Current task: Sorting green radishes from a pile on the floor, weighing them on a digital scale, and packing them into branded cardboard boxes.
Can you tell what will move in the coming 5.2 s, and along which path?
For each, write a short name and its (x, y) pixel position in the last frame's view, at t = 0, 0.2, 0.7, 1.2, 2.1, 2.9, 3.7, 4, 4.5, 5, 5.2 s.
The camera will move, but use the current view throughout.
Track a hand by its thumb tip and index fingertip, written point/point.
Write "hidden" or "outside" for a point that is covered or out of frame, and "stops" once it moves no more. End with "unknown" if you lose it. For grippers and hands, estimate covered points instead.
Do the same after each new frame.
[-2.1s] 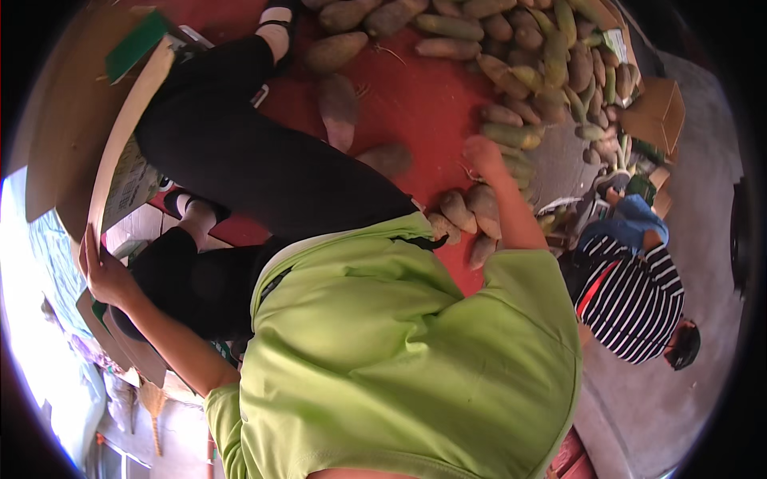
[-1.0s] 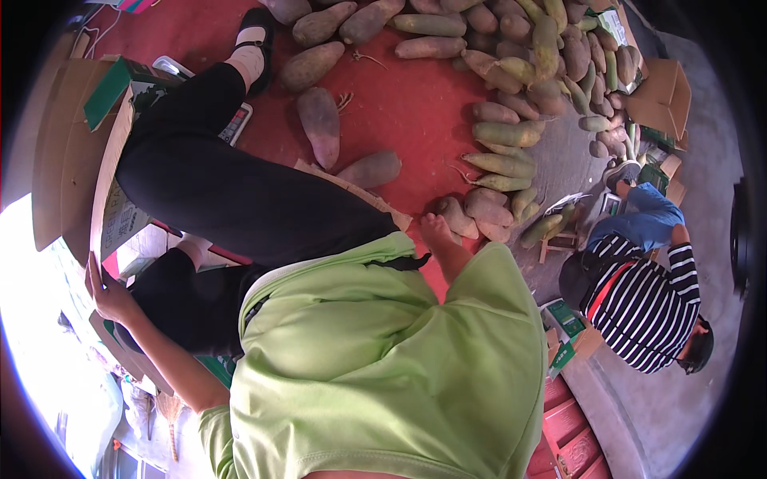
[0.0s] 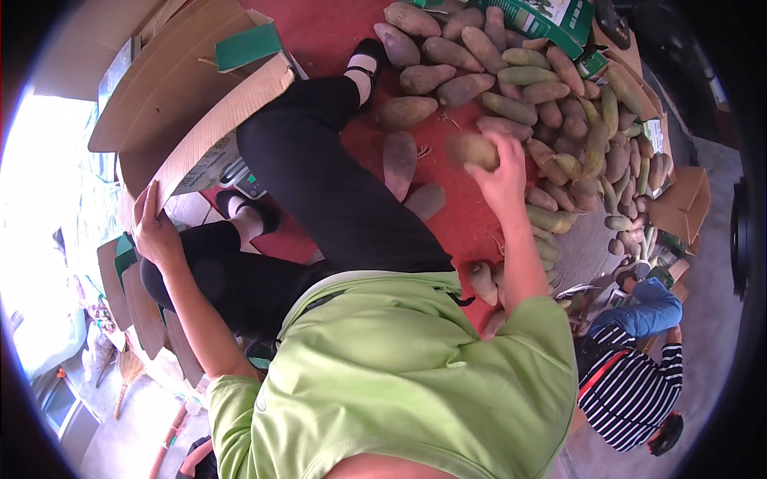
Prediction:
green and white branded cardboard box: (186, 114) (184, 113) (186, 107) (189, 99) (182, 108) (192, 105) (188, 115) (194, 101) (186, 103) (188, 108) (184, 110)
stout brownish-green radish: (472, 151) (384, 50) (192, 93) hidden hidden hidden hidden hidden hidden hidden hidden
green radish: (541, 232) (541, 232) (541, 232) (541, 232) (541, 232) (489, 174) (214, 84) hidden hidden hidden hidden
green radish: (548, 219) (548, 219) (548, 219) (548, 219) (548, 219) (548, 219) (548, 219) (548, 219) (548, 219) (546, 225) (513, 206)
right hand: (472, 168)/(489, 135) (391, 79)/(415, 31) (205, 106)/(201, 84) (435, 127)/(437, 114) (506, 238)/(505, 233) (502, 170)/(509, 155) (262, 44)/(260, 32) (444, 105)/(447, 95) (517, 217)/(515, 204) (515, 225)/(514, 219) (501, 208)/(501, 198)

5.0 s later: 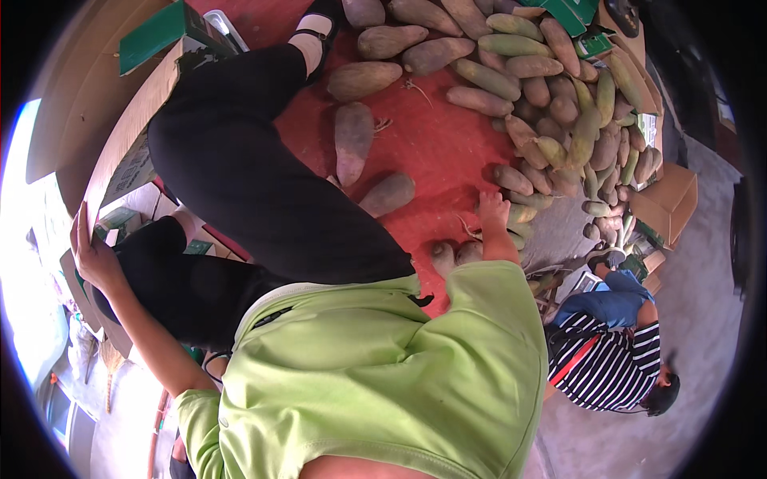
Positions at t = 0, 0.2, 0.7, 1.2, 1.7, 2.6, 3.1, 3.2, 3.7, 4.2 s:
green and white branded cardboard box: (114, 108) (110, 112) (115, 124) (114, 113) (117, 105) (119, 99) (109, 102) (111, 105) (115, 112) (107, 125)
green radish: (519, 213) (484, 193) (405, 76) hidden hidden hidden hidden hidden hidden hidden
tapered green radish: (510, 229) (510, 229) (510, 229) (510, 229) (510, 229) (510, 229) (509, 221) (513, 223) (424, 96) hidden
right hand: (485, 205)/(484, 198) (471, 187)/(471, 176) (448, 84)/(473, 60) unknown

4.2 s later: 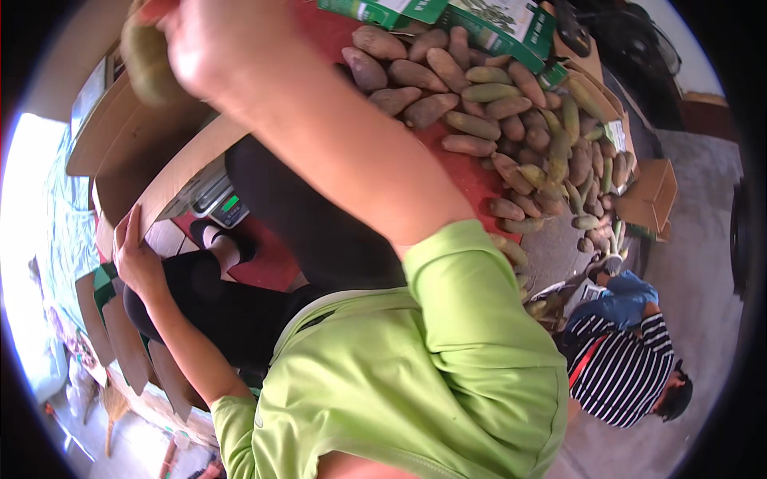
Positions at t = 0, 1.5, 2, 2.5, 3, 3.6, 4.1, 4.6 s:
green and white branded cardboard box: (162, 150) (171, 128) (169, 147) (172, 148) (174, 133) (171, 132) (174, 141) (180, 154)
long yellow-green radish: (558, 157) (558, 157) (529, 127) (283, 11) (182, 132) hidden hidden hidden
right hand: outside (538, 169)/(536, 172) (537, 121)/(531, 130) outside (214, 44)/(215, 39) (493, 148)/(501, 148) (516, 156)/(515, 158) (522, 164)/(516, 166)

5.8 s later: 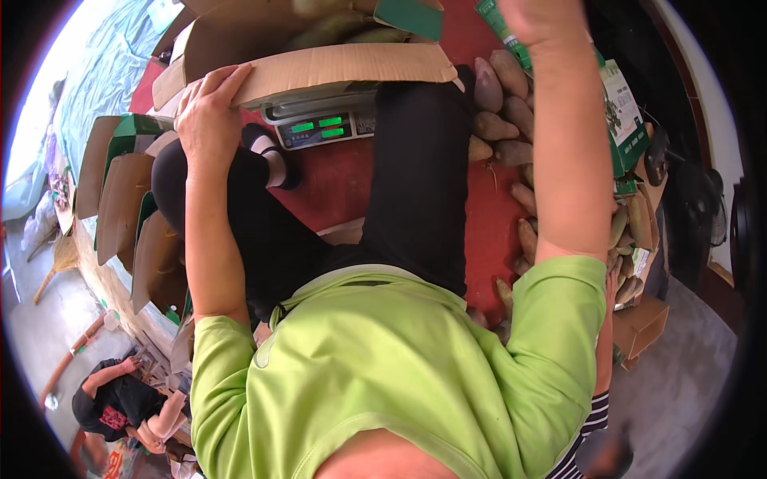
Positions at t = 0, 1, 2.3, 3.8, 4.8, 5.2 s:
left hand: (231, 96)/(249, 65) (224, 93)/(242, 65) (206, 107)/(236, 66) (234, 92)/(251, 64) stops
right hand: outside (465, 223)/(463, 222) (509, 184)/(521, 187) outside (473, 10)/outside (466, 8)/(465, 4)

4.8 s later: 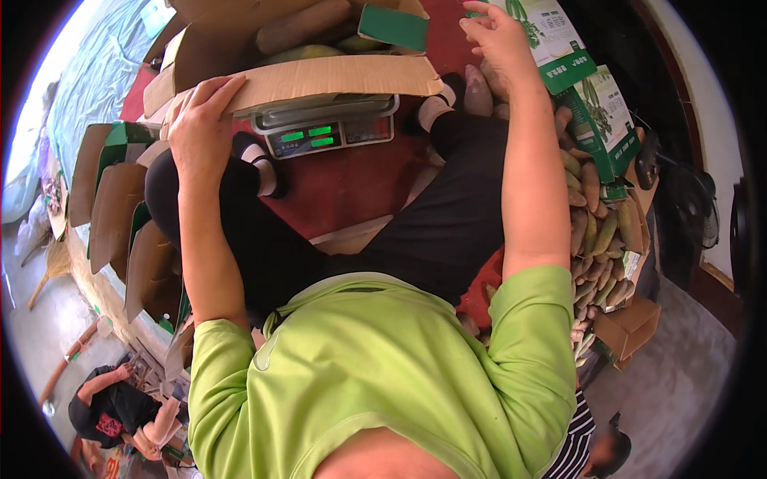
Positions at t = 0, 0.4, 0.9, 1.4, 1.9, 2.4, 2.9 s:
green and white branded cardboard box: (300, 57) (300, 63) (299, 46) (292, 36) (282, 27) (270, 20) (269, 35)
left hand: (226, 104)/(239, 76) (229, 102)/(243, 75) (179, 96)/(173, 69) (148, 75)/(155, 85) (127, 98)/(138, 90) (179, 72)/(164, 41) (237, 85)/(237, 77)
right hand: (467, 21)/(469, 9) (459, 19)/(459, 14) (439, 26)/(434, 18) (426, 40)/(418, 30) (435, 29)/(425, 18) outside outside

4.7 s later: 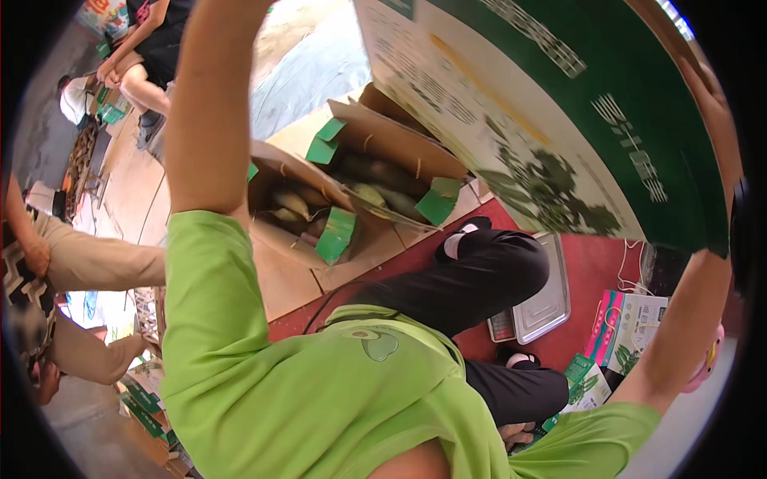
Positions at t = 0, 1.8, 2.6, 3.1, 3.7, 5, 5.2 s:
green and white branded cardboard box: (557, 120) (175, 275) hidden hidden hidden hidden hidden
small plain brown cardboard box: hidden (576, 181) (576, 181) (571, 174) (555, 173) (565, 174) (563, 176)
left hand: outside (52, 272)/(39, 260) (553, 153)/(561, 154) (544, 150)/(544, 145) (531, 172)/(527, 171) (549, 186)/(544, 186) (549, 194)/(542, 189)
right hand: (630, 16)/(630, 23) (389, 104)/(393, 105) (558, 324)/(558, 320) (550, 318)/(555, 311) (551, 315)/(557, 307) (567, 308)/(573, 298) (567, 307)/(573, 297)

